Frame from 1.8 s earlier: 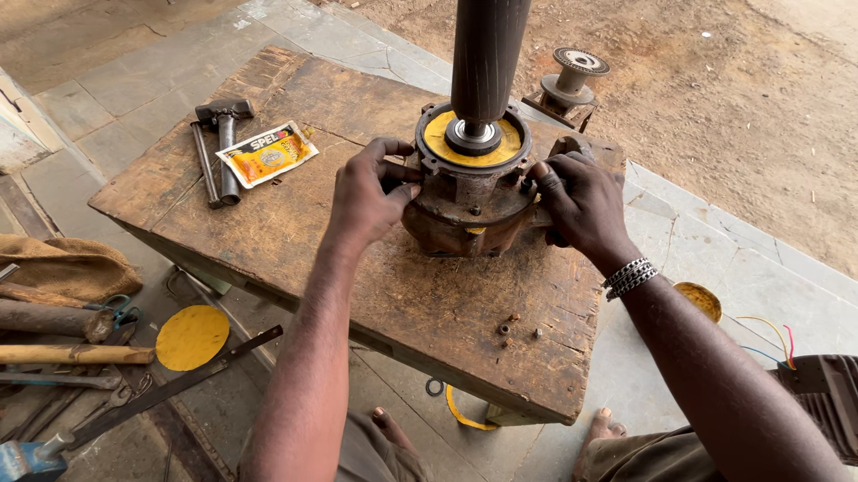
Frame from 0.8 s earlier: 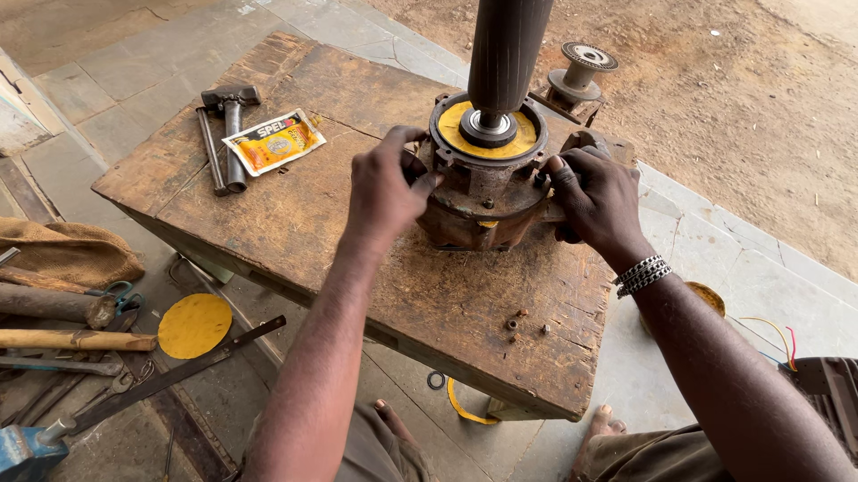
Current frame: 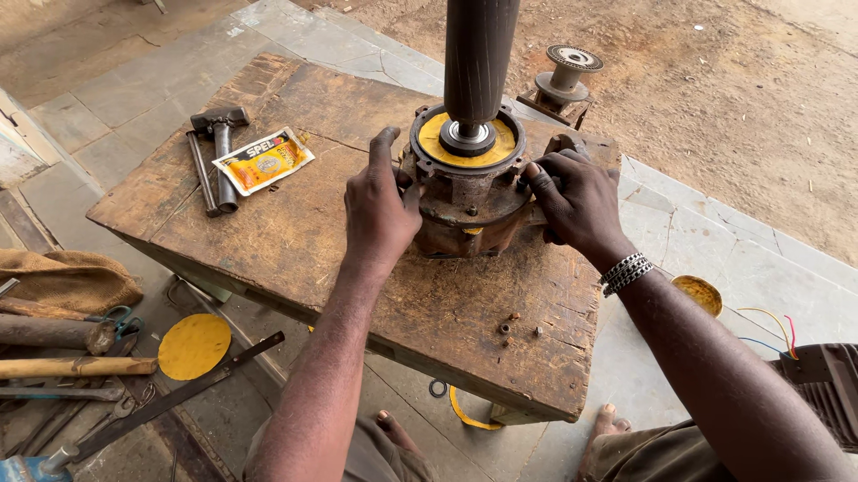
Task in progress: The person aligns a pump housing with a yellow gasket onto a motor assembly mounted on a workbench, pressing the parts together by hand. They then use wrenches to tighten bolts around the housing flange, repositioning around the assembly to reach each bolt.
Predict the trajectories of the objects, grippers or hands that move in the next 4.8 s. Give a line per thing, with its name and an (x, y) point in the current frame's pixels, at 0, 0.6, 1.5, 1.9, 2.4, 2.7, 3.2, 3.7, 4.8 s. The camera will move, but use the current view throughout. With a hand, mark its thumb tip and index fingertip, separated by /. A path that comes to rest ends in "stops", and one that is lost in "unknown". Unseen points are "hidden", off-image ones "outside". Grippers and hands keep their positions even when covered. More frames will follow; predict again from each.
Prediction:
left hand: (419, 187)/(391, 128) (415, 186)/(400, 121) (425, 179)/(413, 137) (419, 186)/(402, 175) (407, 185)/(410, 175) (412, 190)/(403, 184) (412, 188)/(402, 184) (411, 180)/(402, 175) (412, 181)/(401, 174)
right hand: (531, 168)/(531, 174) (524, 165)/(526, 175) (535, 156)/(537, 163) (520, 158)/(523, 163) (510, 165)/(514, 167) (509, 176)/(513, 171) (508, 176)/(517, 176) (511, 164)/(515, 162) (523, 213)/(531, 199)

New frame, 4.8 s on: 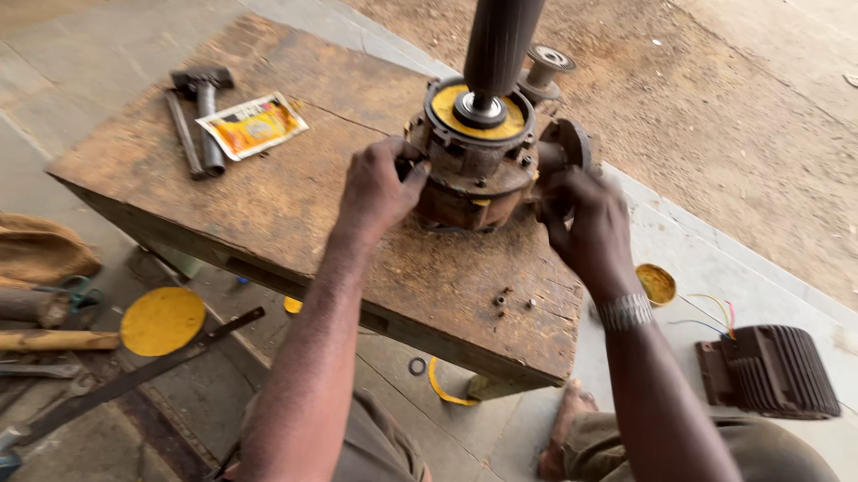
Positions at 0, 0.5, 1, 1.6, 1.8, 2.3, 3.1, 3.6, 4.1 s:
small metal nut: (531, 304) (517, 261) hidden hidden hidden hidden (483, 184) stops
left hand: (431, 168)/(419, 161) (431, 170)/(420, 164) (430, 169)/(421, 163) (427, 173)/(417, 167) (429, 171)/(417, 164) (429, 171)/(420, 163) (471, 192)/(455, 178) (489, 197)/(471, 191) (492, 193)/(475, 193)
right hand: (541, 208)/(548, 195) (520, 271)/(516, 262) (477, 185)/(486, 179) (470, 188)/(483, 184) (472, 181)/(487, 182) (478, 182)/(494, 178) (517, 192)/(515, 173) (505, 248)/(520, 193) (509, 256)/(522, 197)

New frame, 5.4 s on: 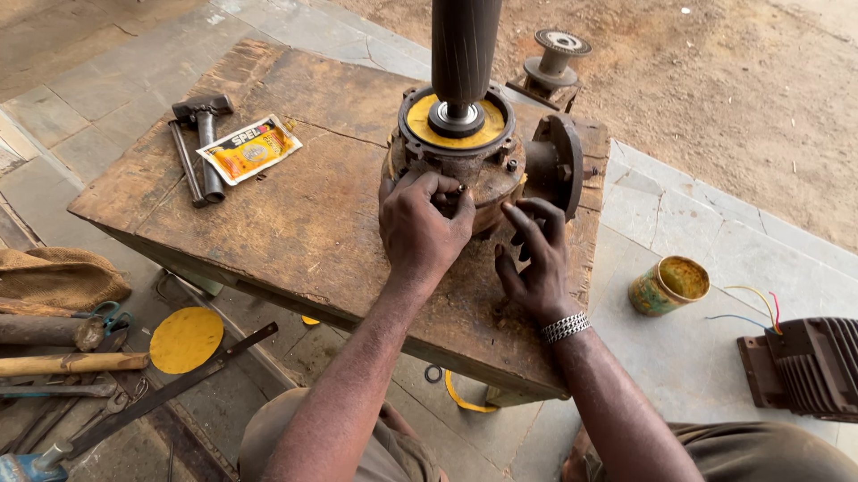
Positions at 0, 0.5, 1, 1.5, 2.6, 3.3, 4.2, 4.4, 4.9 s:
left hand: (467, 196)/(453, 196) (470, 197)/(449, 191) (471, 195)/(439, 180) (461, 186)/(443, 178) (491, 259)/(486, 250) (420, 163)/(404, 154) (480, 308)/(490, 305) (450, 214)/(451, 217) (430, 84)/(444, 79)
right hand: (507, 248)/(507, 203) (527, 232)/(534, 205) (525, 232)/(530, 209) (528, 232)/(528, 212) (516, 301)/(507, 289) (599, 181)/(600, 178) (553, 140)/(554, 134) stops

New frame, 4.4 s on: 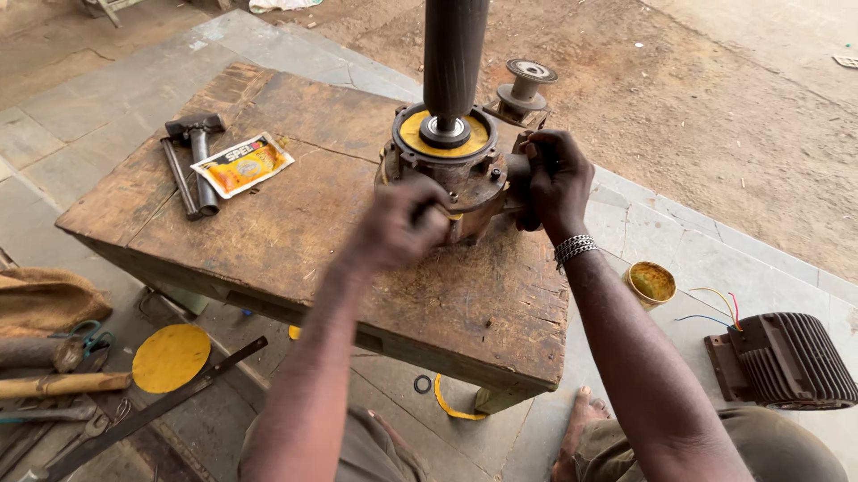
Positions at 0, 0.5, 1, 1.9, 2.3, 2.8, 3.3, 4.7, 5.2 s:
pump housing with rotor and yellow gasket: (444, 147) (449, 144) (450, 175) stops
small rusty nut: hidden hidden hidden (522, 197) (516, 202) (516, 203) (517, 204) (482, 247) hidden
left hand: (443, 213)/(443, 217) (419, 99)/(431, 95) (374, 178)/(378, 187) (404, 206)/(398, 206) (403, 210)/(398, 203) (405, 212)/(396, 195) (405, 210)/(372, 173) (485, 263)/(482, 241) (355, 155)/(367, 159)
right hand: (533, 146)/(534, 141) (531, 145)/(534, 140) (510, 107)/(509, 102) (539, 188)/(535, 186) (525, 202)/(522, 196) (525, 207)/(522, 199) (526, 207)/(522, 199) (490, 254)/(485, 245) (517, 200)/(530, 181)

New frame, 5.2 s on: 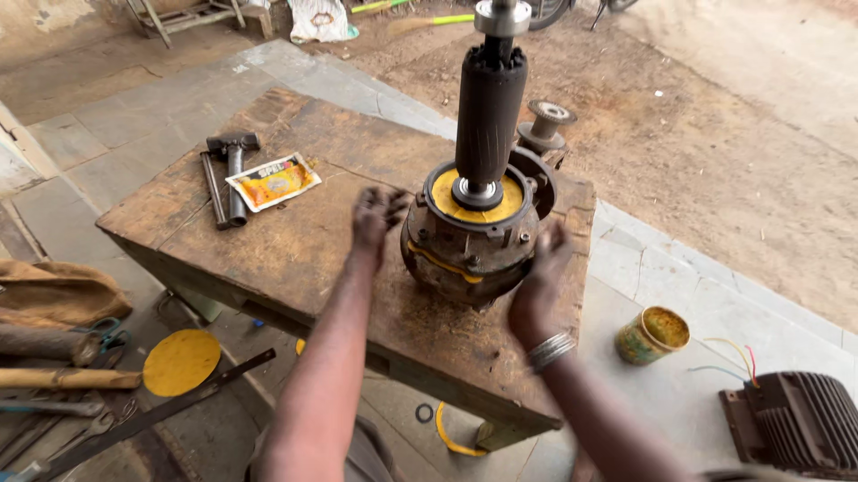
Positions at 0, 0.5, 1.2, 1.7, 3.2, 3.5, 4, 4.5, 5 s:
pump housing with rotor and yellow gasket: (476, 208) (477, 206) (501, 208) (498, 209) (495, 208) stops
left hand: (381, 178)/(392, 183) (396, 199)/(412, 199) (449, 242)/(446, 234) (458, 246)/(452, 238) (461, 242)/(441, 178) (461, 244)/(438, 189) (456, 246)/(429, 210) (452, 243)/(439, 214) (454, 242)/(443, 208)
right hand: (542, 233)/(557, 215) (555, 216)/(546, 202) (571, 210)/(554, 201) (568, 239)/(539, 231) (564, 241)/(535, 232) (563, 237)/(523, 231) (560, 240)/(524, 234) (557, 240)/(531, 229) (557, 237)/(518, 233)

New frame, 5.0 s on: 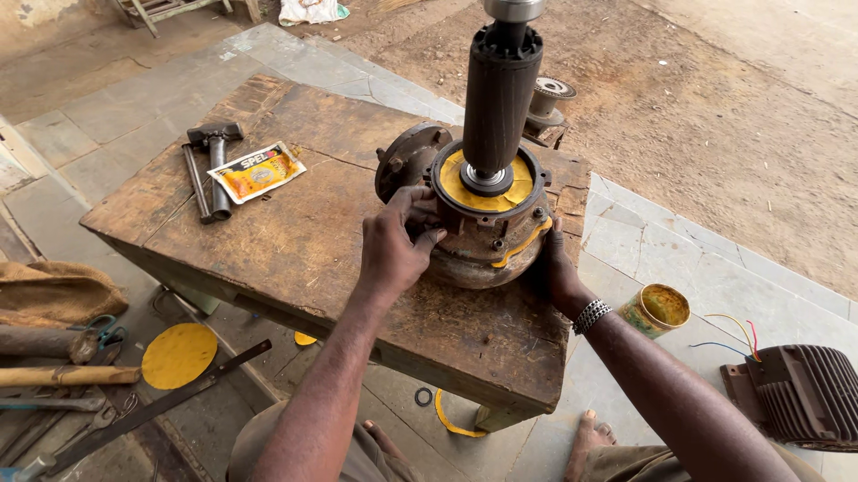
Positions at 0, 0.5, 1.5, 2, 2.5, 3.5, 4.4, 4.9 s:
pump housing with rotor and yellow gasket: (485, 191) (488, 190) (491, 187) (496, 189) (515, 192) (513, 195) (510, 201) (508, 200)
left hand: (447, 228)/(435, 194) (448, 231)/(434, 227) (508, 305)/(497, 297) (421, 177)/(415, 169) (440, 182)/(435, 172) (437, 179)/(433, 149) (438, 189)/(432, 135) (439, 186)/(435, 156)
right hand: (556, 219)/(516, 216) (557, 217)/(515, 214) (561, 221)/(521, 216) (559, 221)/(522, 217) (572, 226)/(536, 228) stops

